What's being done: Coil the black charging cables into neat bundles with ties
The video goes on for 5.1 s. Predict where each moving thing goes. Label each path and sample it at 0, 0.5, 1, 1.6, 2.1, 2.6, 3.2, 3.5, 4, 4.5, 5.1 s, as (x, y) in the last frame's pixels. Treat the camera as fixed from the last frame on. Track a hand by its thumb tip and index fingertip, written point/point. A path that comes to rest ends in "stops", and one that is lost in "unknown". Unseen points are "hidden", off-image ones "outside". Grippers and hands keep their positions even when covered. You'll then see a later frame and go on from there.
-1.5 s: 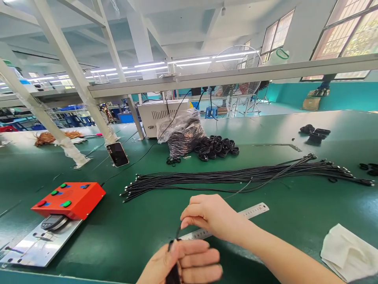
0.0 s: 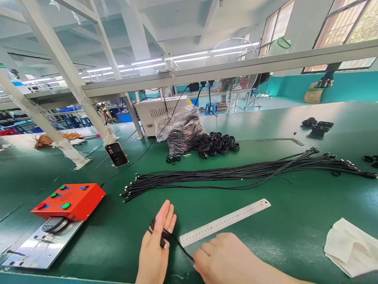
black charging cable: (165, 235) (170, 229) (179, 233) (184, 232) (186, 230) (187, 228) (186, 225) (186, 228) (186, 233) (184, 235) (188, 233)
left hand: (159, 216)/(167, 203) (174, 224)/(184, 225) (181, 218)/(186, 204) (183, 226)/(196, 221) (176, 220)/(191, 213) (175, 225)/(186, 219) (193, 221)/(189, 213) (189, 217)/(189, 212) (181, 216)/(185, 215) (183, 219)/(187, 216) (193, 223)/(192, 217)
right hand: (202, 260)/(207, 264) (187, 222)/(176, 229) (188, 252)/(178, 224) (180, 251)/(183, 251) (179, 240)/(177, 243) (180, 235)/(179, 234) (184, 233)/(186, 225) (185, 243)/(187, 222) (189, 223)/(194, 225) (189, 228)/(193, 221) (192, 228)/(188, 216)

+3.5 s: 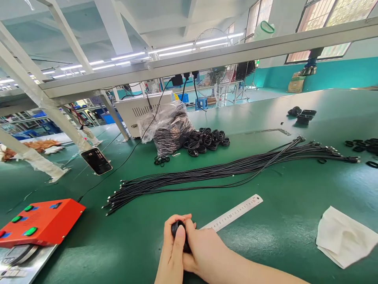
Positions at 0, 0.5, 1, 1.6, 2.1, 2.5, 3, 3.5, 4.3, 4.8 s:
black charging cable: (180, 234) (179, 241) (178, 243) (182, 240) (183, 241) (188, 217) (164, 198) (164, 195) (184, 209) (173, 203)
black twist tie: hidden hidden hidden hidden hidden hidden (168, 166) (173, 189) hidden hidden
left hand: (181, 224)/(181, 217) (172, 224)/(178, 220) (174, 226)/(180, 221) (186, 229)/(185, 220) (191, 244)/(193, 232) (196, 222)/(199, 219) (176, 189)/(172, 198) (174, 187)/(175, 190) (185, 209)/(187, 206) (187, 201)/(183, 203)
right hand: (179, 251)/(181, 227) (182, 229)/(187, 231) (182, 235)/(186, 226) (186, 234)/(181, 221) (190, 231)/(181, 227) (195, 215)/(185, 205) (168, 170)/(167, 169) (172, 187)/(180, 190) (186, 214)/(183, 199) (179, 206)/(181, 211)

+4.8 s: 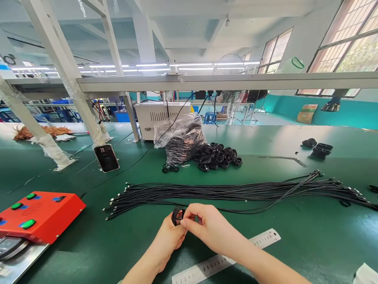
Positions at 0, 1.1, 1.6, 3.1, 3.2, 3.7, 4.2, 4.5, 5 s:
black charging cable: (178, 217) (180, 220) (189, 226) (181, 220) (180, 217) (188, 220) (184, 221) (180, 219) (180, 223)
black twist tie: hidden hidden (189, 221) (188, 207) (189, 206) (190, 215) (186, 219) (185, 217) (182, 219)
left hand: (192, 218)/(188, 219) (194, 229)/(191, 207) (183, 224)/(195, 221) (185, 228)/(183, 200) (189, 229)/(185, 199) (182, 217)/(186, 202) (188, 227)/(187, 199) (182, 221)/(181, 198) (177, 230)/(180, 204)
right hand: (185, 223)/(186, 228) (191, 219)/(180, 206) (190, 209)/(182, 206) (195, 205)/(196, 210) (193, 200)/(196, 209) (194, 199)/(197, 212) (191, 219)/(189, 220) (194, 216)/(195, 220) (194, 216)/(192, 214)

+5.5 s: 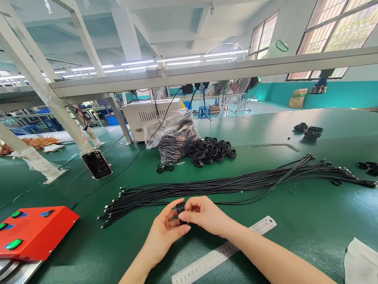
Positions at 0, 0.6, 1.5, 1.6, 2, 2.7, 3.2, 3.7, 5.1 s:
black charging cable: (182, 212) (184, 218) (186, 217) (186, 219) (181, 215) (184, 207) (179, 213) (179, 213) (184, 211)
left hand: (190, 225)/(183, 197) (193, 229)/(187, 205) (192, 231)/(187, 199) (193, 235)/(188, 200) (188, 227)/(182, 198) (178, 211)/(180, 200) (187, 216)/(181, 195) (189, 222)/(183, 199) (192, 225)/(187, 199)
right hand: (178, 213)/(188, 216) (182, 207)/(193, 217) (184, 220)/(195, 220) (184, 221)/(195, 220) (187, 242)/(181, 196) (181, 224)/(182, 190) (187, 229)/(178, 205) (186, 215)/(190, 219) (177, 216)/(193, 219)

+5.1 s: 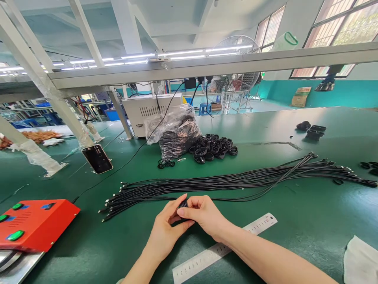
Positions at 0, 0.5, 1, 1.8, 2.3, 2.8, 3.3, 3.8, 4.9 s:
black charging cable: (184, 207) (181, 211) (179, 214) (207, 140) hidden hidden hidden hidden hidden
black charging cable: hidden hidden hidden hidden hidden (201, 174) (227, 169) (209, 177) (233, 244)
left hand: (192, 220)/(187, 195) (178, 204)/(182, 191) (174, 203)/(184, 200) (164, 192)/(171, 187) (165, 194)/(164, 183) (149, 188)/(150, 183) (181, 228)/(188, 239) (203, 277)/(222, 262) (169, 242)/(171, 206)
right hand: (177, 211)/(193, 214) (185, 218)/(183, 193) (183, 233)/(174, 200) (193, 157)/(199, 145) (192, 195)/(194, 196) (203, 169)/(203, 172) (178, 212)/(178, 209) (178, 214)/(180, 212) unknown

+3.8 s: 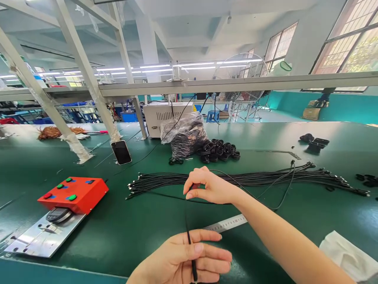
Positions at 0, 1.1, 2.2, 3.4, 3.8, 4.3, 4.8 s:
black charging cable: (213, 171) (227, 217) (161, 243) (161, 240) (164, 236) (173, 250) (154, 223)
left hand: (203, 244)/(218, 235) (180, 213)/(182, 188) (169, 219)/(177, 196) (159, 211)/(168, 195) (161, 213)/(165, 197) (172, 221)/(193, 232) (144, 206)/(146, 192)

